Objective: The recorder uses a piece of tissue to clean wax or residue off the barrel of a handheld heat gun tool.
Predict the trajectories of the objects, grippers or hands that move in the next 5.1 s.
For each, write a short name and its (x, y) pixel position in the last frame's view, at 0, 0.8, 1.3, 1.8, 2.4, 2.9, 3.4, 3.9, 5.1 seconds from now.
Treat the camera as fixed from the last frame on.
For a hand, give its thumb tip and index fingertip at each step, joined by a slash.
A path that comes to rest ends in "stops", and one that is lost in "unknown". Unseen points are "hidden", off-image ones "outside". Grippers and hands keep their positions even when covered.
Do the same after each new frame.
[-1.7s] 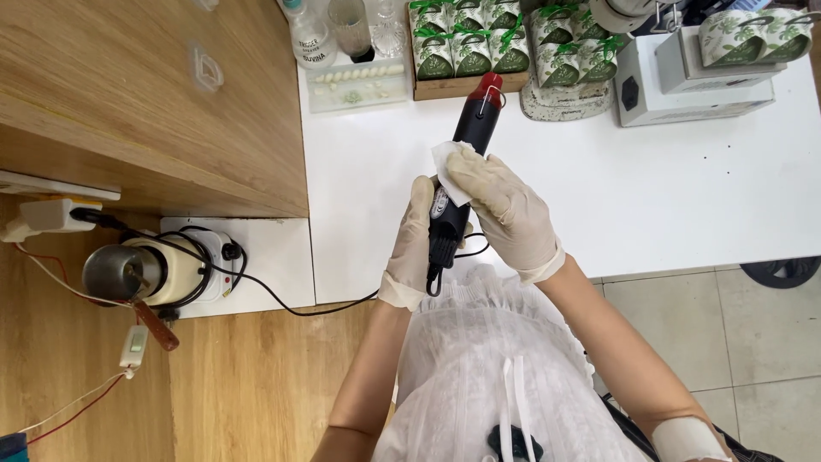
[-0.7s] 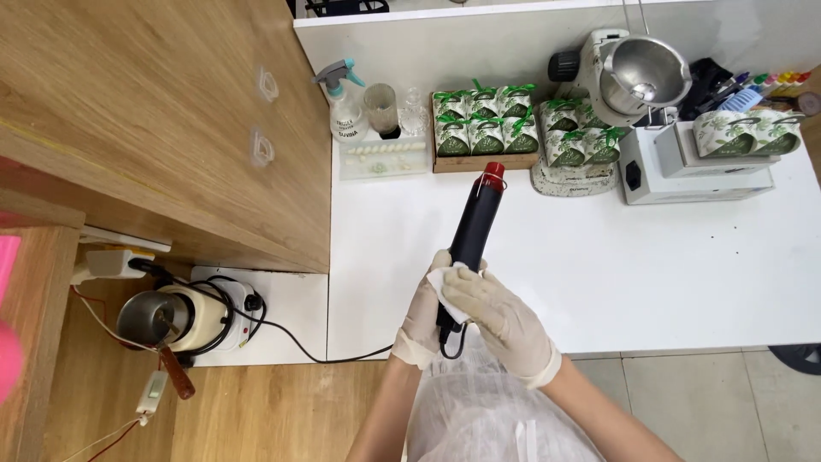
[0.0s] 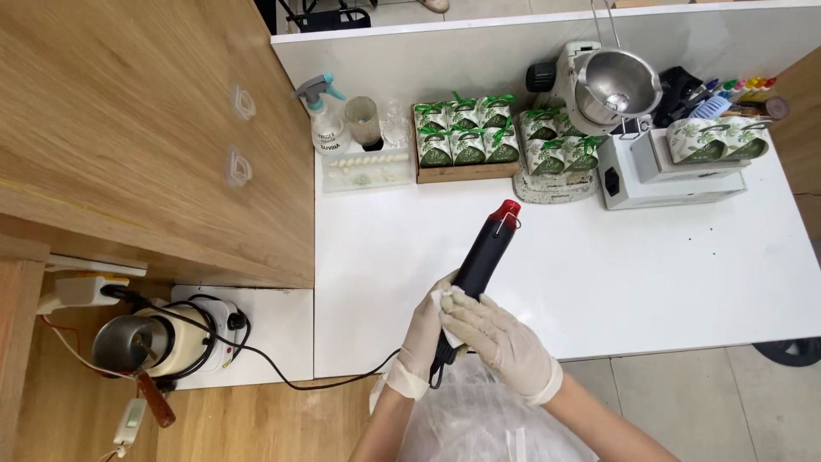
black heat gun with red nozzle: (473, 277) (475, 270) (483, 292) (472, 289) (469, 290) (466, 290) (458, 293) (469, 298) (514, 318)
white tissue: (448, 312) (486, 243) (486, 273) (437, 335) (473, 270) (454, 295) (439, 309) (542, 220) (504, 241)
left hand: (435, 283)/(461, 270) (443, 272)/(471, 280) (451, 287)/(487, 308) (438, 293)/(464, 298) (440, 288)/(478, 304) (429, 295)/(453, 319) (417, 304)/(446, 324) (455, 329)/(458, 306) (473, 341)/(505, 339)
right hand: (481, 315)/(450, 300) (499, 278)/(470, 261) (493, 298)/(471, 278) (473, 346)/(446, 325) (497, 274)/(478, 256) (479, 305)/(451, 283) (475, 323)/(446, 302) (560, 241)/(551, 223) (524, 273)/(517, 248)

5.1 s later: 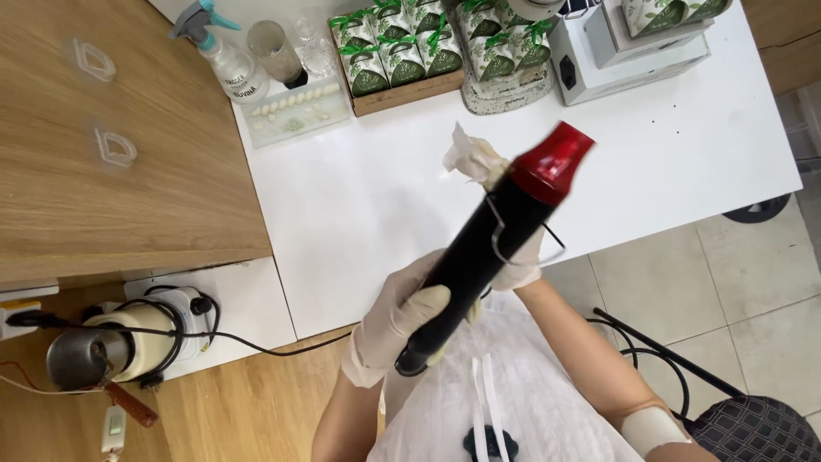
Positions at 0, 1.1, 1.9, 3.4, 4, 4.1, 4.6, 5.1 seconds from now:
black heat gun with red nozzle: (482, 250) (465, 239) (460, 262) (444, 234) (431, 215) stops
white tissue: (467, 154) (512, 147) (534, 172) (487, 158) (470, 176) (459, 185) (458, 184) (465, 192)
left hand: (435, 289)/(476, 270) (455, 264)/(461, 246) (415, 271)/(476, 289) (453, 267)/(433, 230) (444, 244)/(424, 219) (449, 244)/(421, 214) (448, 244)/(414, 208) (445, 242)/(404, 206)
right hand: (493, 189)/(483, 161) (540, 153)/(500, 150) (547, 186)/(499, 160) (502, 146)/(486, 143) (475, 170)/(474, 156) (459, 181)/(461, 165) (471, 173)/(473, 152) (462, 186)/(466, 174)

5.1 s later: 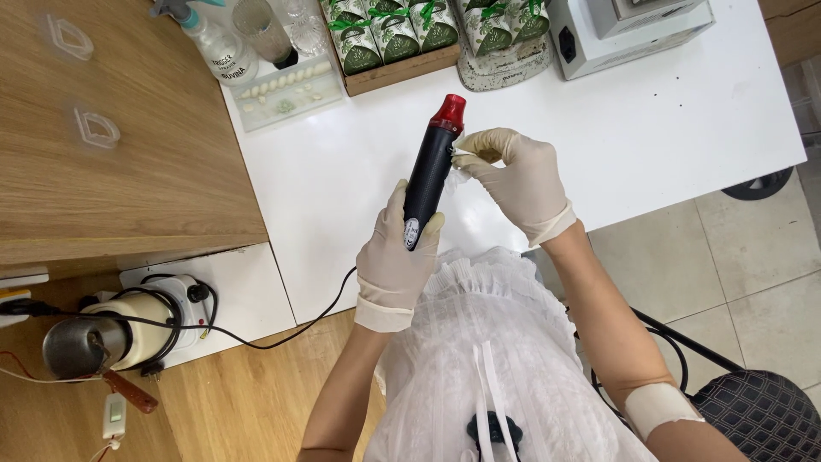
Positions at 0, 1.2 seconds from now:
white tissue: (462, 167) (478, 156)
left hand: (441, 219)/(399, 181) (443, 212)/(415, 175)
right hand: (459, 160)/(464, 149) (481, 149)/(483, 150)

